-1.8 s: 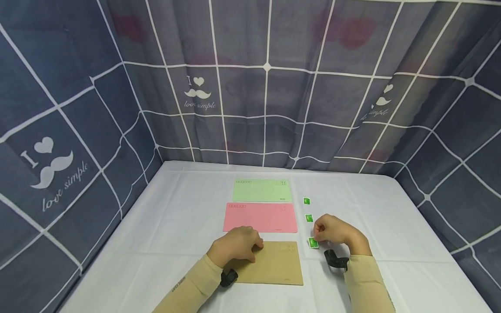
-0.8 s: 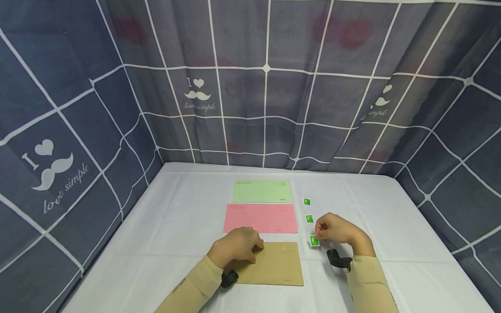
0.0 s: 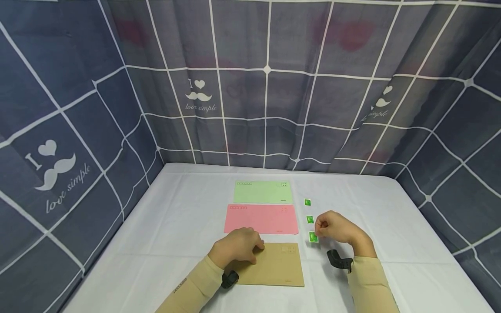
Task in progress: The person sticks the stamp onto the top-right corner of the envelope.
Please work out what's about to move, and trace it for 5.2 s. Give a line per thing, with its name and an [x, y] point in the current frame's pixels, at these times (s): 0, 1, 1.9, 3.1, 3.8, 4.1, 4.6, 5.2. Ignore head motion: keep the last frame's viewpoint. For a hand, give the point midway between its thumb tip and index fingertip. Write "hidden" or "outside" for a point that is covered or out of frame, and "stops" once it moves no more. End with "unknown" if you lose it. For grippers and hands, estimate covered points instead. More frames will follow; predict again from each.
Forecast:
green postage stamp with white border: [313, 237] [309, 237] [305, 236] [296, 237] [295, 236] [294, 236] [293, 236] [288, 239]
right hand: [317, 238] [313, 238] [308, 238] [301, 238] [301, 237] [300, 237] [299, 237] [293, 240]

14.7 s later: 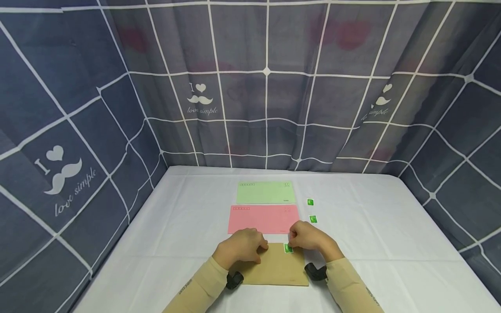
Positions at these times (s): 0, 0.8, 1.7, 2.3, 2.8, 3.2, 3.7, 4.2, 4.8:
left hand: [262, 260] [263, 257] [262, 252] [260, 241] [255, 236] [251, 236] [244, 233] stops
right hand: [291, 248] [296, 238] [301, 231] [301, 228] [301, 222] [302, 220] [305, 219] stops

